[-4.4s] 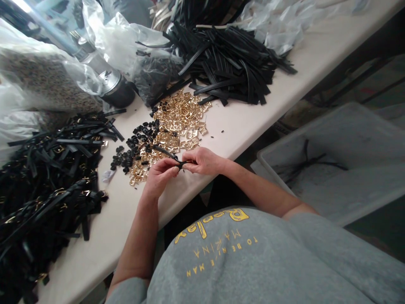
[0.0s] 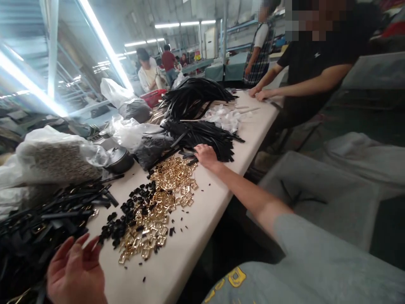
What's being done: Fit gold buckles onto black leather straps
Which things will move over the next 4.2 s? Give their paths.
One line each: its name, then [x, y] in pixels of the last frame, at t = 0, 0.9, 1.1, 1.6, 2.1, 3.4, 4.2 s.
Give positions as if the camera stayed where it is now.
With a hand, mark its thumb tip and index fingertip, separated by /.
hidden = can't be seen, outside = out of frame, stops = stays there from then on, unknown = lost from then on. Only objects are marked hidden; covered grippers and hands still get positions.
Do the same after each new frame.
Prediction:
black leather strap: [193, 151] [176, 211] [176, 211] [183, 210] [189, 209] [198, 207] [199, 207]
left hand: [85, 238]/[79, 233] [164, 209]/[158, 208] [164, 208]/[158, 207] [174, 214]/[175, 212] [169, 212]/[167, 215] unknown
right hand: [195, 154]/[194, 152] [172, 219]/[170, 210] [171, 215]/[169, 211] [178, 213]/[177, 214] [184, 211]/[185, 213] [189, 208]/[189, 210] [188, 207]/[188, 210]

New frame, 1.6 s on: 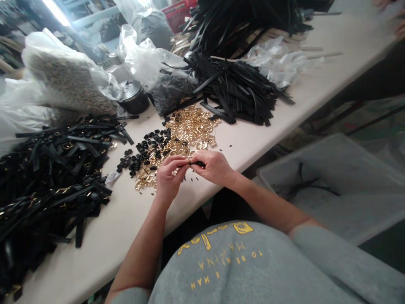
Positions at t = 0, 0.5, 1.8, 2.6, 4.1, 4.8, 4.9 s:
black leather strap: [199, 164] [206, 164] [213, 165] [215, 165] [203, 180] [201, 167] [202, 166]
small black keeper loop: hidden hidden hidden [145, 150] [192, 181] hidden hidden
left hand: [190, 165]/[191, 164] [185, 161]/[181, 164] unknown
right hand: [193, 165]/[192, 166] [201, 165]/[200, 167] [204, 164]/[204, 166] [204, 162]/[203, 165] [193, 183]/[195, 184] [200, 169]/[204, 172] [201, 168]/[204, 171]

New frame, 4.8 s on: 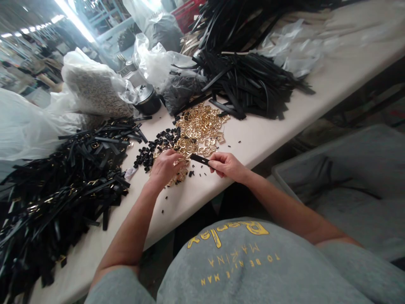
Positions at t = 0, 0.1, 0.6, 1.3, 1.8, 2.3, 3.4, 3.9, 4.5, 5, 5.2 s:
black leather strap: [209, 162] [209, 162] [210, 162] [208, 164] [209, 165] [208, 165] [211, 168] [210, 171] stops
gold buckle: hidden hidden [182, 155] [194, 171] [194, 167] hidden [199, 165] [202, 167] stops
left hand: [181, 162]/[182, 158] [182, 160]/[183, 158] [184, 154]/[182, 157] [196, 172]/[196, 175] [192, 168]/[189, 166] unknown
right hand: [207, 164]/[211, 168] [208, 163]/[211, 167] [208, 162]/[211, 165] [194, 173]/[199, 170] [195, 168]/[200, 169] [203, 169]/[203, 169] [205, 172]/[203, 172] [202, 175]/[208, 179] [205, 176]/[209, 180] stops

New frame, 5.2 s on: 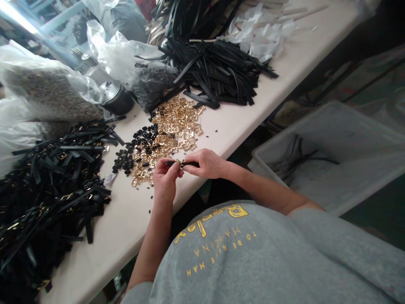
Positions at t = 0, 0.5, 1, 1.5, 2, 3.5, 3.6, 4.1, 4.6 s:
black leather strap: [190, 164] [187, 165] [187, 164] [187, 164] [189, 170] [173, 145] [171, 142] [160, 149] [161, 148]
gold buckle: [182, 163] [183, 163] [183, 162] [183, 164] [182, 172] [178, 158] [177, 159] hidden hidden
left hand: [178, 163]/[171, 163] [181, 164]/[176, 164] [181, 165]/[178, 165] [180, 166]/[176, 165] [183, 178]/[179, 168] [181, 159]/[180, 160] [181, 160]/[180, 161] [145, 166]/[147, 164] [152, 159]/[147, 163]
right hand: [186, 168]/[189, 171] [188, 168]/[191, 172] [183, 168]/[187, 170] [184, 168]/[188, 170] [185, 176]/[191, 177] [175, 156]/[173, 157] [174, 156]/[173, 157] [170, 164]/[175, 165] [170, 161]/[176, 163]

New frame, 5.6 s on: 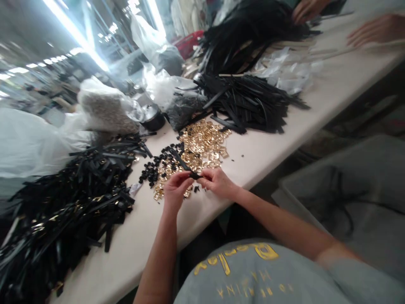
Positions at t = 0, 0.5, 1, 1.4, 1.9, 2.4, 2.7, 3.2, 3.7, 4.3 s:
black leather strap: [186, 167] [189, 168] [190, 169] [193, 172] [187, 175] [188, 175] [180, 174] [42, 226] hidden hidden
pile of black straps with buckles: [73, 207] [73, 207] [73, 207] [73, 207] [73, 207] [73, 207] [73, 207] [73, 207] [73, 207] [68, 215]
right hand: [197, 180]/[203, 185] [199, 181]/[200, 186] [199, 181]/[197, 183] [200, 177]/[201, 182] [201, 179]/[201, 183] [201, 179]/[200, 181] [200, 176]/[200, 174] [199, 181]/[198, 179] [199, 182]/[199, 181] [199, 183]/[197, 184]

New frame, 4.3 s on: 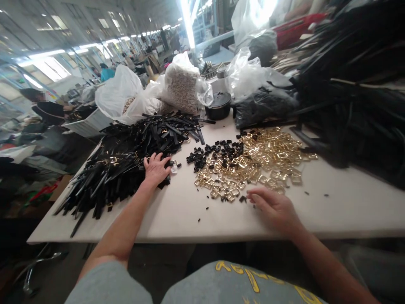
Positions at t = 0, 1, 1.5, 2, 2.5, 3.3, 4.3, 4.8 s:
black leather strap: hidden hidden [319, 139] [290, 138] [243, 209] [267, 240] [270, 229] [264, 224]
right hand: [254, 196]/[248, 196] [256, 201]/[253, 204] [310, 133]/[316, 149] [289, 135]/[290, 146] [251, 212]/[244, 208] [262, 241]/[262, 242] [263, 232]/[262, 225] [258, 221]/[255, 221]

